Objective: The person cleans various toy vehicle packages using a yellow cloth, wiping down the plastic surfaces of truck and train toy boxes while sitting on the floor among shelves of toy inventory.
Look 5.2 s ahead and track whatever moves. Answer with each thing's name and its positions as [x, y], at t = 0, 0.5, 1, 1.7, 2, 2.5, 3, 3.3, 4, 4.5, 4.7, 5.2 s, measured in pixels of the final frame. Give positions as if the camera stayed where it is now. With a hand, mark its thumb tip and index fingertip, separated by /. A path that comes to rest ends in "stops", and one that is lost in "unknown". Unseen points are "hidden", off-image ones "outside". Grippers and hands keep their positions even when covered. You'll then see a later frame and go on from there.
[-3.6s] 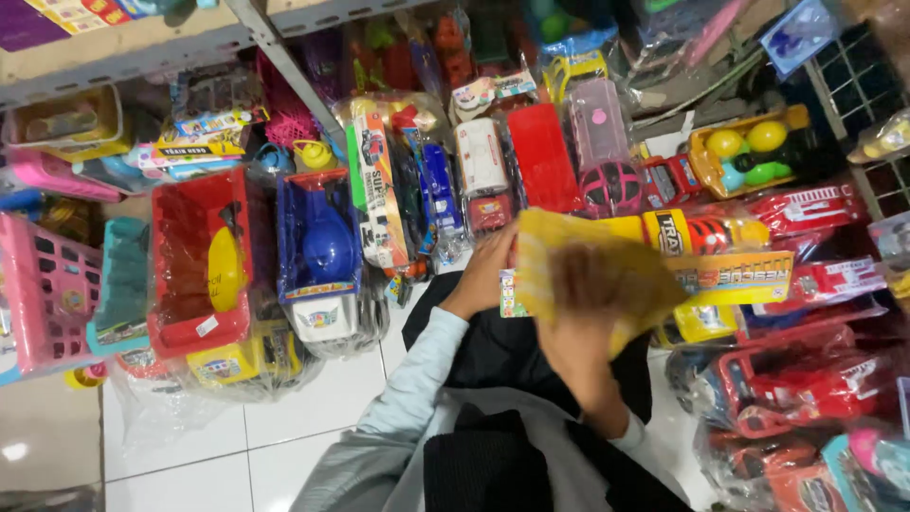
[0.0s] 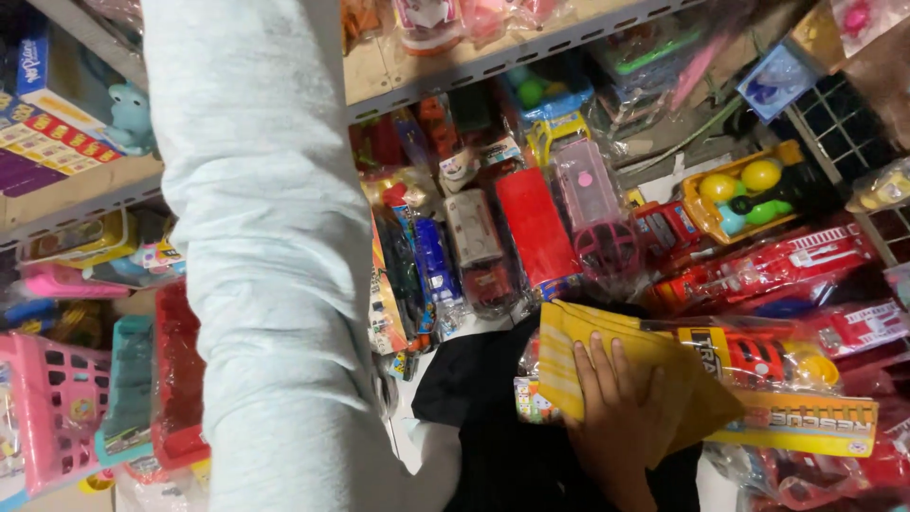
yellow striped cloth: [628, 378] [624, 373] [659, 357] [602, 380] [741, 350] [732, 361] [638, 425] [756, 359] [708, 404] outside outside outside
packaged yellow and red toy train: [704, 384] [699, 375] [699, 363] [661, 362] [638, 360] [648, 382] [677, 407] [639, 399] [646, 415] outside outside [842, 503]
right hand: [559, 412]/[579, 343] [552, 407]/[576, 343] [590, 394]/[612, 331] [556, 411]/[574, 352] [665, 359]/[717, 326] [655, 357]/[694, 324] [591, 435]/[630, 400] [685, 371]/[731, 329] [656, 424]/[683, 387] outside outside outside

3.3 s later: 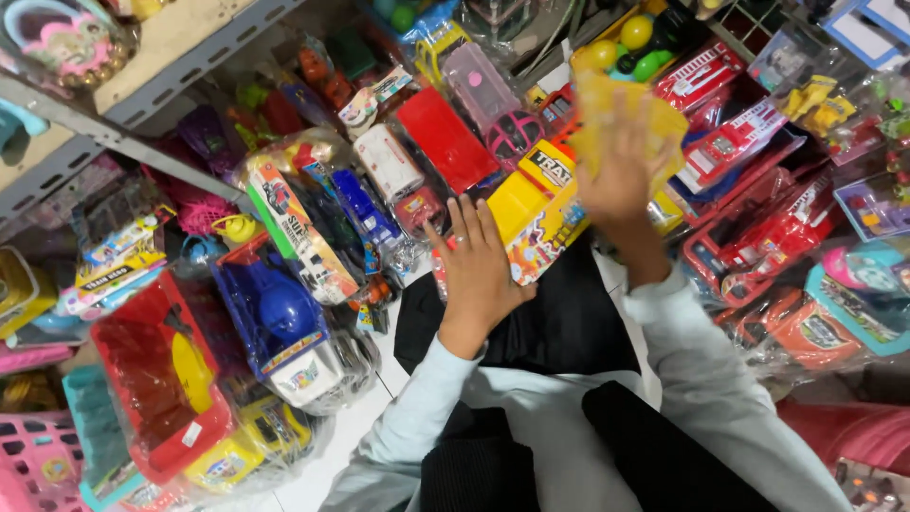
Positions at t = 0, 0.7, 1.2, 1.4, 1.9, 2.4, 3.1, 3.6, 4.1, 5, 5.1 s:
yellow striped cloth: [626, 125] [602, 179] [693, 281] [694, 281] [670, 272] [664, 270] [653, 263] [604, 249] [554, 237] [572, 150] [591, 135]
packaged yellow and red toy train: [547, 199] [557, 210] [744, 224] [743, 228] [721, 208] [710, 202] [699, 190] [650, 188] [581, 179] [523, 198] [524, 189]
left hand: [536, 287]/[480, 200] [543, 273]/[503, 195] [646, 309]/[686, 250] [654, 314]/[681, 249] [642, 307]/[648, 236] [632, 300]/[639, 233] [625, 292]/[628, 225] [572, 271]/[584, 213] [525, 264]/[508, 207] [517, 295]/[469, 219] [516, 292]/[467, 218]
right hand: [579, 164]/[599, 108] [570, 218]/[577, 172] [730, 426]/[798, 403] outside outside outside [767, 488]/[782, 480] [601, 295]/[634, 256] [537, 304]/[520, 216] [530, 190]/[540, 126] [539, 163]/[560, 100]

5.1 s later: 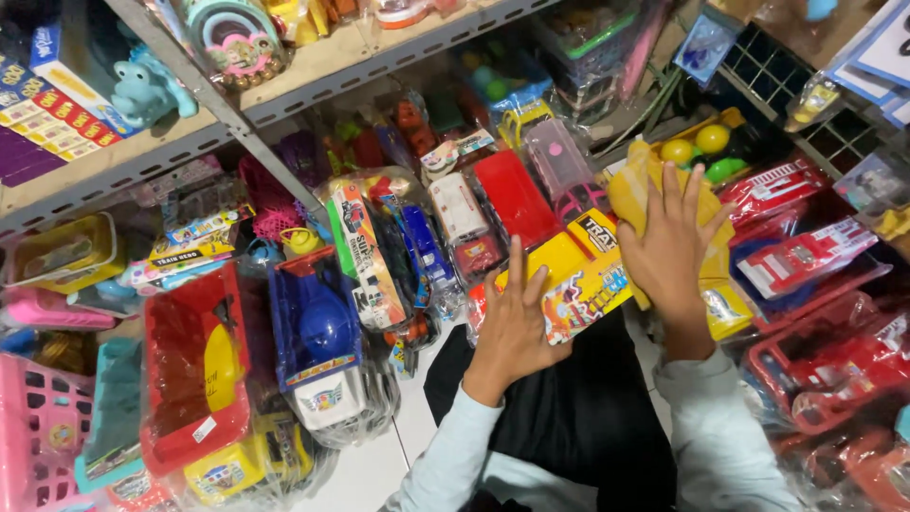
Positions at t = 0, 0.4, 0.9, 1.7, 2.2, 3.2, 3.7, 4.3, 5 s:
yellow striped cloth: [668, 220] [628, 245] [580, 290] [619, 337] [617, 200] [578, 245] [652, 417] [589, 218] [578, 389]
packaged yellow and red toy train: [597, 253] [588, 243] [594, 239] [627, 264] [564, 286] [543, 293] [577, 282] [559, 284] [561, 286]
left hand: [567, 348]/[539, 267] [565, 342]/[544, 263] [558, 329]/[534, 249] [537, 327]/[549, 314] [511, 317]/[521, 321] [482, 327]/[515, 308] [615, 421]/[588, 330] [576, 383]/[519, 318] [530, 376]/[520, 319]
right hand: [613, 235]/[643, 185] [585, 295]/[606, 231] [559, 319]/[581, 265] [593, 362]/[625, 302] [579, 220]/[606, 172] [548, 279]/[570, 224] [637, 446]/[644, 391] [566, 250]/[577, 201] [546, 443]/[546, 376]

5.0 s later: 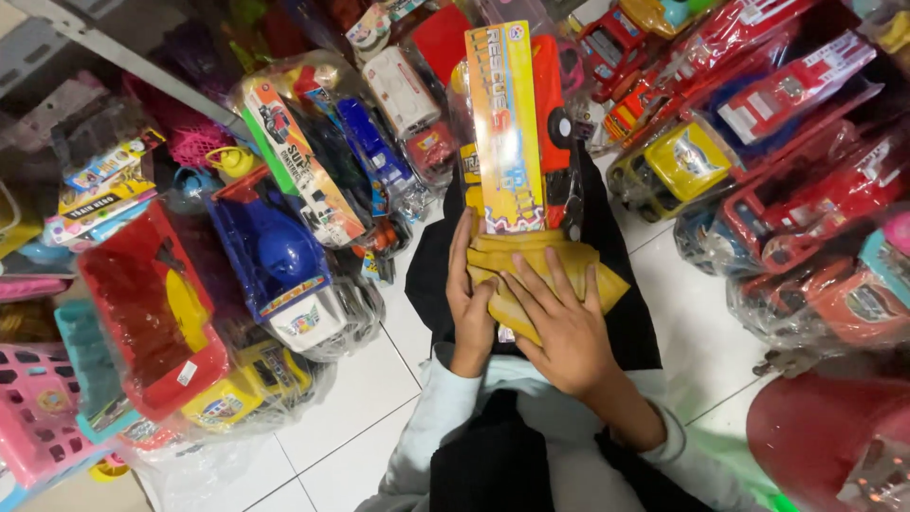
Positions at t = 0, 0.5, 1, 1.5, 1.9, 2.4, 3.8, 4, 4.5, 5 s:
yellow striped cloth: [543, 282] [574, 177] [544, 280] [550, 295] [549, 302] [530, 146] [580, 266] [715, 236] [547, 247] [589, 217]
packaged yellow and red toy train: [515, 171] [532, 186] [529, 179] [541, 182] [539, 190] [528, 218] [527, 184] [529, 181] [618, 163] [611, 172]
left hand: [491, 277]/[472, 217] [385, 300]/[432, 238] [378, 292]/[425, 228] [520, 282]/[498, 239] [511, 284]/[491, 244] [568, 376]/[486, 300] [533, 334]/[509, 291] [469, 288]/[471, 277] [495, 266]/[512, 229] [485, 253]/[512, 238]
right hand: [515, 340]/[508, 275] [562, 226]/[579, 162] [511, 328]/[535, 257] [675, 280]/[638, 217] [669, 294]/[637, 244] [518, 211]/[532, 144] [581, 309]/[565, 264] [762, 271]/[734, 219] [537, 315]/[537, 237] [569, 251]/[568, 185]

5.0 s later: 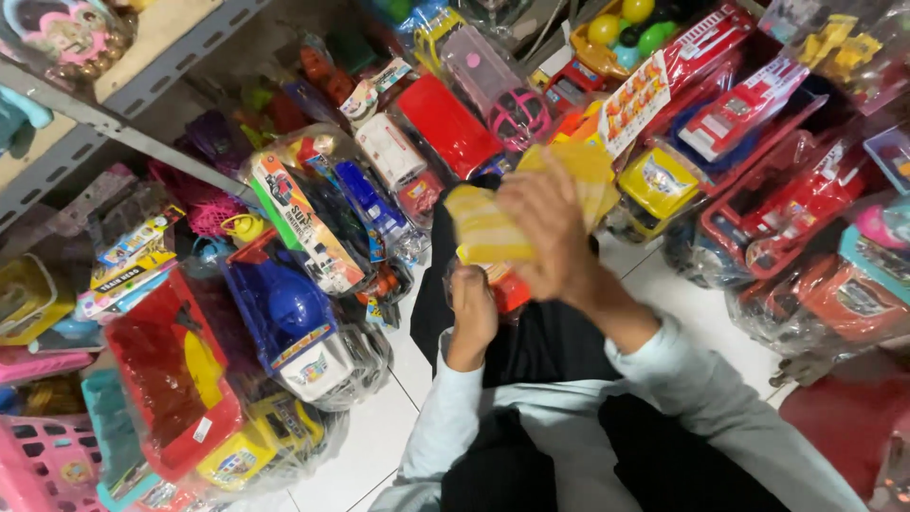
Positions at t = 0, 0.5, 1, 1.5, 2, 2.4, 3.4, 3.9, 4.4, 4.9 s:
yellow striped cloth: [529, 210] [523, 247] [668, 106] [683, 77] [521, 241] [632, 142] [511, 262] [657, 122] [548, 315] [724, 205]
packaged yellow and red toy train: [566, 178] [575, 180] [571, 208] [572, 205] [583, 176] [551, 225] [571, 193] [547, 207] [556, 197] [559, 203]
left hand: [464, 267]/[489, 251] [508, 270]/[484, 229] [496, 295]/[513, 273] [493, 282]/[511, 261] [483, 280]/[501, 243] [422, 289]/[459, 292] [421, 274]/[461, 245] [423, 290]/[455, 271] [509, 320]/[523, 301] [508, 325]/[528, 312]
right hand: [516, 242]/[507, 186] [501, 304]/[497, 239] [658, 122]/[652, 98] [701, 80]/[695, 53] [523, 302]/[497, 231] [595, 173]/[602, 129] [491, 313]/[487, 265] [635, 142]/[649, 111] [542, 338]/[533, 306] [676, 276]/[663, 249]

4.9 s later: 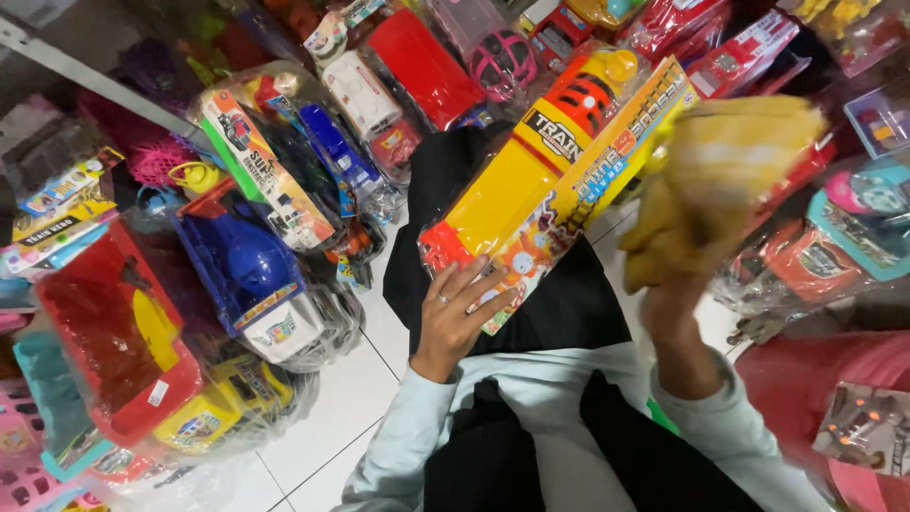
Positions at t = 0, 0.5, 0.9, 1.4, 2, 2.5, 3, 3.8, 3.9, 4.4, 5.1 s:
yellow striped cloth: [714, 185] [602, 81] [473, 231] [602, 112] [584, 130] [567, 207] [652, 157] [712, 138] [713, 146] [661, 198] [665, 121]
packaged yellow and red toy train: [547, 178] [541, 184] [558, 165] [533, 184] [547, 197] [558, 211] [561, 230] [570, 214] [569, 209] [541, 175] [528, 160]
left hand: [491, 305]/[512, 292] [499, 295]/[516, 284] [460, 269]/[376, 238] [494, 243]/[385, 217] [482, 265]/[403, 218] [499, 309]/[504, 283] [484, 312]/[503, 305] [477, 281]/[458, 240] [467, 249]/[446, 209] [422, 207]/[415, 186] [446, 250]/[431, 228]
right hand: [662, 256]/[649, 229] [555, 121]/[557, 66] [461, 296]/[423, 238] [574, 128]/[578, 89] [540, 173]/[538, 121] [559, 254]/[543, 200] [608, 175]/[619, 129] [708, 172]/[694, 143] [721, 171]/[700, 152] [664, 218]/[666, 190] [626, 149]/[651, 94]

